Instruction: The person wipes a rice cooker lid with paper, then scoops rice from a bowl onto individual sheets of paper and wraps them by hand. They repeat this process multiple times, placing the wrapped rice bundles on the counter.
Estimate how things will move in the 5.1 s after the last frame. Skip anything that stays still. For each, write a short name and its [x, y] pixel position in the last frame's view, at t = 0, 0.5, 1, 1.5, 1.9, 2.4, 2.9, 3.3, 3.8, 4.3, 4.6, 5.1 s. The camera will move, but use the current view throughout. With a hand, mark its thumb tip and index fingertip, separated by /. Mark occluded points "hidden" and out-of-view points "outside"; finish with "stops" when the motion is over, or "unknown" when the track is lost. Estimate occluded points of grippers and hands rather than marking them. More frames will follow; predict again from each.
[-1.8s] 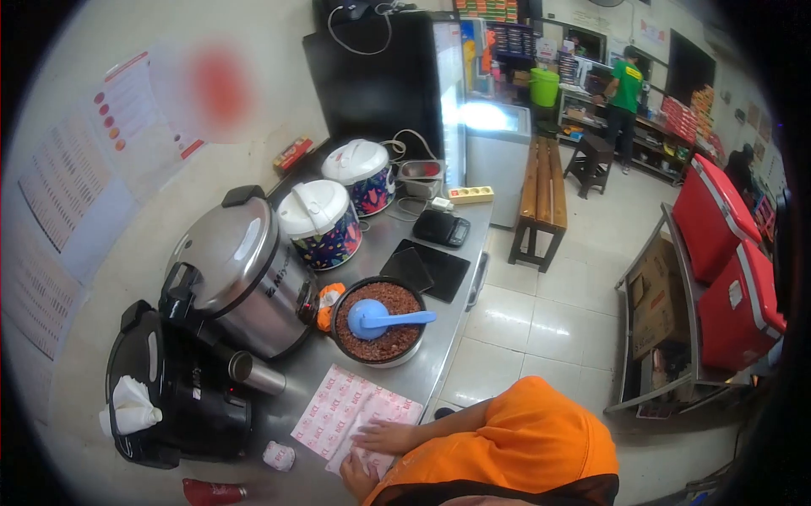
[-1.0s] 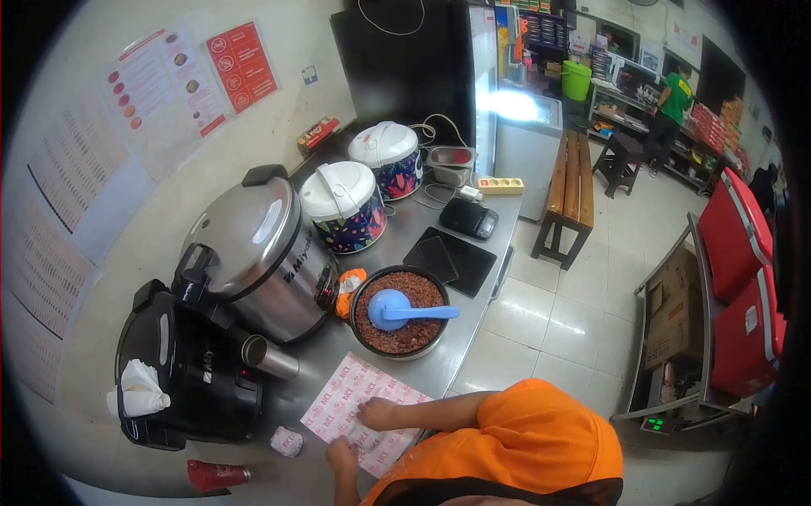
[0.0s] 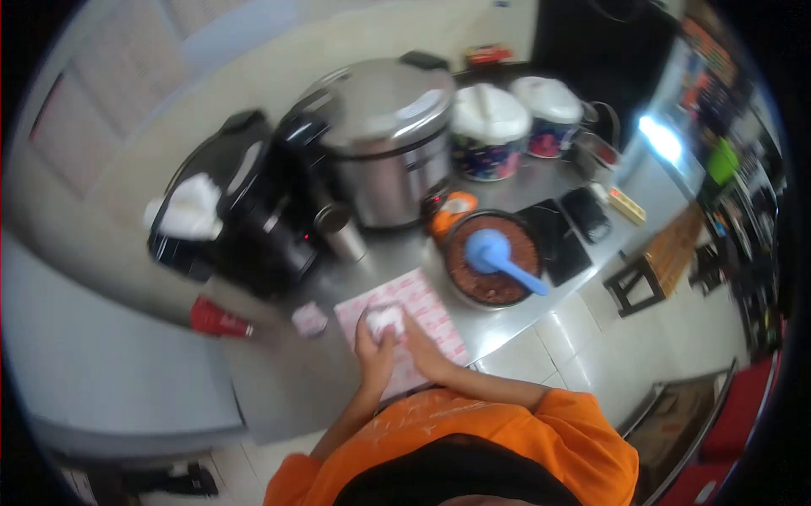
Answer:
blue plastic rice scoop: [494, 256] [494, 256] [492, 250] [506, 245] [497, 271] [505, 253] [495, 248] [493, 274] [495, 283] [512, 249] [481, 263] [413, 322]
pink printed rice wrapper: [385, 321] [352, 330] [312, 348] stops
left hand: [390, 327]/[371, 308] [344, 330]/[343, 318] [303, 342]/[288, 350] [485, 313]/[442, 277] [487, 316]/[443, 281] [484, 318]/[435, 283] [487, 315]/[435, 278] [493, 312]/[443, 275] [495, 311]/[441, 273] [467, 331]/[440, 303] [397, 385]/[386, 367] [392, 394]/[392, 382]
right hand: [398, 336]/[405, 304] [366, 337]/[363, 308] [515, 267]/[517, 247] [535, 244]/[527, 227] [524, 273]/[519, 259] [526, 257]/[519, 245] [523, 247]/[508, 228] [524, 270]/[507, 251] [522, 279]/[508, 264] [530, 255]/[529, 262] [502, 271]/[498, 282] [428, 324]/[422, 313]

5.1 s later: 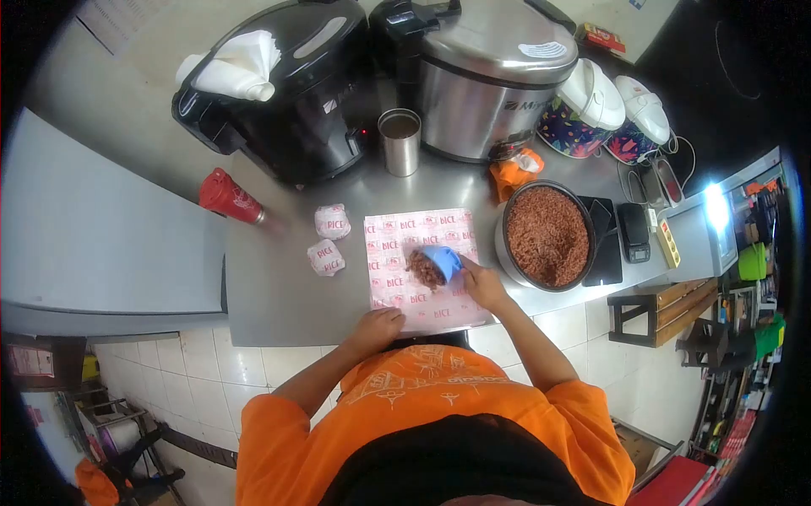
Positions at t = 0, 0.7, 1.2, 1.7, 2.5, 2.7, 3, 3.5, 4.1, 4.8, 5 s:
blue plastic rice scoop: [441, 262] [422, 271] [517, 222] [557, 234] stops
pink printed rice wrapper: [423, 271] [423, 271] [423, 269] [416, 288] [423, 282] [423, 281] [423, 279] [429, 281] [425, 290] [421, 285] [416, 282]
left hand: [396, 331]/[400, 318] [395, 326]/[401, 316] [402, 306]/[406, 301] [398, 337]/[403, 330] [404, 252]/[404, 230] [402, 256]/[404, 232] [403, 260]/[401, 236] [413, 259]/[414, 249] [408, 301]/[414, 292] [390, 294]/[389, 286] [392, 282]/[387, 275]
right hand: [461, 272]/[458, 257] [449, 291]/[434, 266] [530, 261]/[546, 231] [449, 329]/[442, 313] [423, 316]/[417, 286] [417, 317]/[415, 288] [422, 313]/[415, 289] [422, 310]/[417, 286] [453, 302]/[461, 283] [453, 298]/[451, 292] [450, 280]/[457, 269]

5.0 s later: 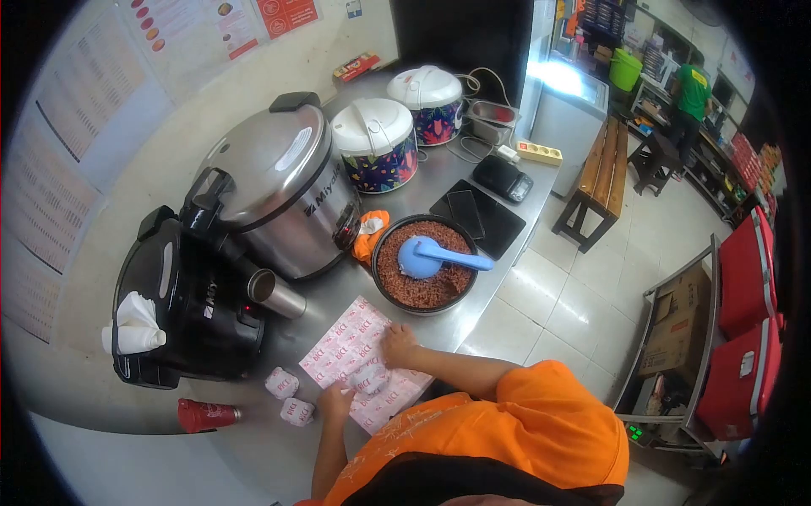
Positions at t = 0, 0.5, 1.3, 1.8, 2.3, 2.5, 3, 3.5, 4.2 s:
blue plastic rice scoop: [430, 257] [430, 257] [430, 257] [430, 257] [424, 253] [418, 228] [408, 269] [428, 243] [429, 257]
pink printed rice wrapper: [369, 378] [370, 382] [357, 365] [299, 411] [280, 420] [274, 423] stops
left hand: [353, 392]/[347, 390] [357, 393]/[351, 385] [357, 372]/[344, 362] [279, 413]/[282, 409] [263, 396]/[243, 403] [393, 336]/[352, 316] [430, 314]/[388, 301] [430, 311]/[376, 299] [432, 311]/[376, 295]
right hand: [389, 357]/[388, 345] [393, 377]/[386, 370] [371, 374]/[365, 361] [344, 388]/[331, 368] [449, 258]/[439, 238] [439, 228]/[431, 206] [432, 255]/[415, 242] [450, 232]/[431, 213] [450, 241]/[446, 234]

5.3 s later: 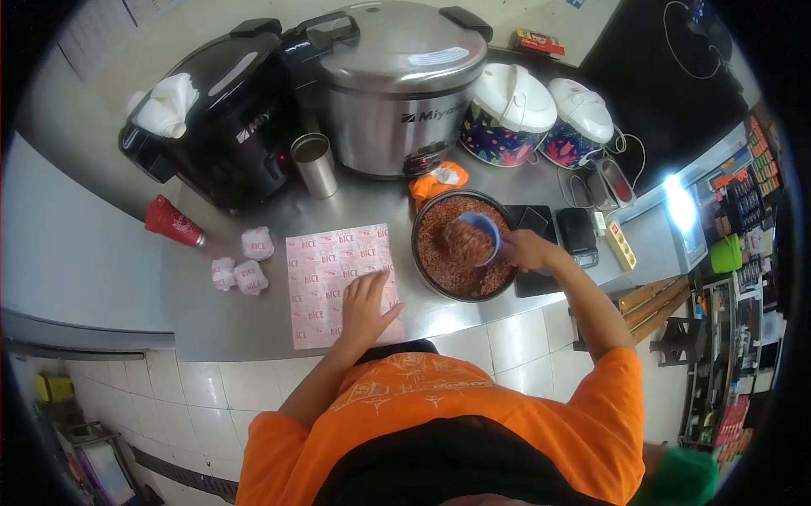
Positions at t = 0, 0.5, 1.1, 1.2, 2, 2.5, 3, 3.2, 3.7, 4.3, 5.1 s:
blue plastic rice scoop: [479, 239] [364, 280] [334, 295] [335, 285] [471, 246] stops
pink printed rice wrapper: [341, 285] [341, 285] [341, 285] [341, 285] [338, 282] [334, 292] [338, 289] [337, 289] [338, 291] [334, 302] [330, 299]
left hand: [399, 308]/[384, 270] [317, 348]/[315, 323] [314, 350]/[312, 338] [314, 350]/[314, 337] [313, 333]/[314, 328] [316, 344]/[316, 336] [301, 295]/[296, 291] [309, 282]/[305, 271] [321, 283]/[326, 279] [326, 329]/[329, 309] [311, 297]/[306, 288]
right hand: [498, 248]/[504, 252] [375, 295]/[376, 305] [332, 311]/[352, 295] [334, 302]/[355, 287] [480, 271]/[493, 253] [359, 325]/[358, 323] [378, 285]/[387, 285] [370, 290]/[371, 281] [332, 318]/[325, 295] [345, 324]/[334, 302] [349, 285]/[347, 280]

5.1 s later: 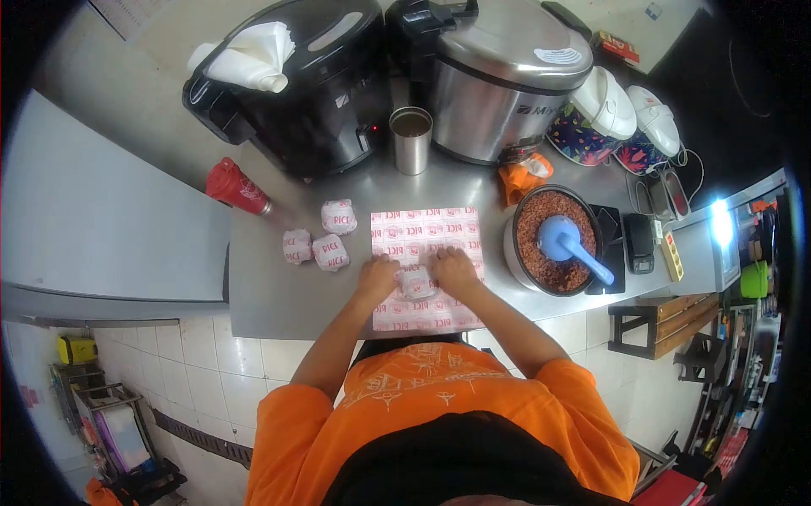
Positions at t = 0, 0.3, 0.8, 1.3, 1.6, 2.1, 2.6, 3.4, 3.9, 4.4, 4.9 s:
blue plastic rice scoop: [564, 242] [564, 242] [564, 242] [564, 242] [564, 242] [563, 241] [576, 206] [580, 263] [552, 222] [540, 254] [551, 246]
pink printed rice wrapper: [417, 281] [419, 285] [427, 270] [417, 266] [313, 271] [311, 266] stops
left hand: [396, 277]/[392, 267] [394, 298]/[394, 287] [429, 273]/[418, 258] [394, 272]/[389, 250] [290, 271]/[294, 271] [300, 237]/[275, 238] [531, 288]/[511, 235] [530, 288]/[507, 230] [530, 285]/[507, 226] [530, 284]/[498, 220] [529, 283]/[501, 221]
right hand: [438, 268]/[437, 262] [440, 303]/[437, 275] [428, 297]/[442, 268] [416, 275]/[411, 254] [453, 272]/[461, 233] [586, 268]/[592, 254] [601, 218]/[605, 203] [612, 270]/[607, 241] [585, 232]/[586, 217] [570, 271]/[572, 257] [575, 257]/[578, 248]

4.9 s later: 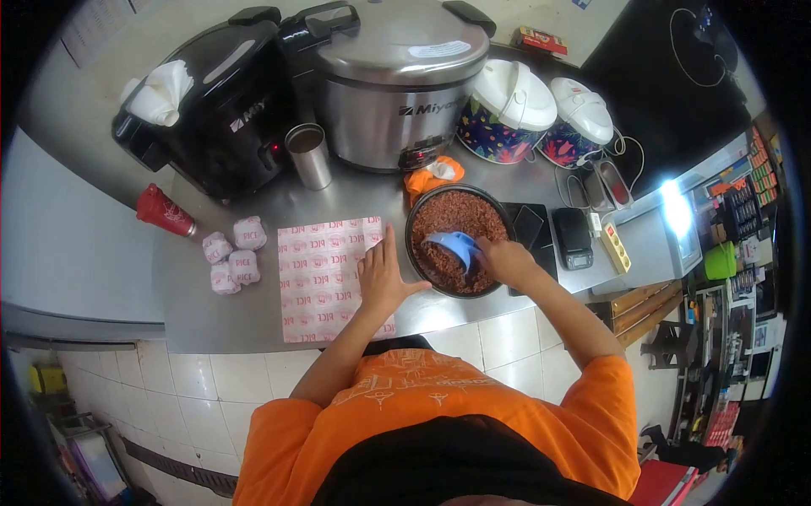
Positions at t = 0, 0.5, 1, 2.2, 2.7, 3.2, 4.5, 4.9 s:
blue plastic rice scoop: [455, 248] [453, 259] [381, 258] [313, 276] [463, 229] [454, 243] stops
left hand: [427, 288]/[386, 226] [422, 288]/[391, 233] [310, 342]/[306, 318] [306, 330]/[306, 326] [308, 315]/[311, 316] [302, 313]/[304, 310] [309, 254]/[310, 238] [307, 296]/[316, 288]
right hand: [478, 257]/[483, 247] [474, 264]/[480, 263] [399, 276]/[396, 283] [336, 293]/[334, 274] [477, 253]/[494, 237] [478, 237]/[488, 217] [322, 323]/[313, 299] [325, 319]/[320, 291]

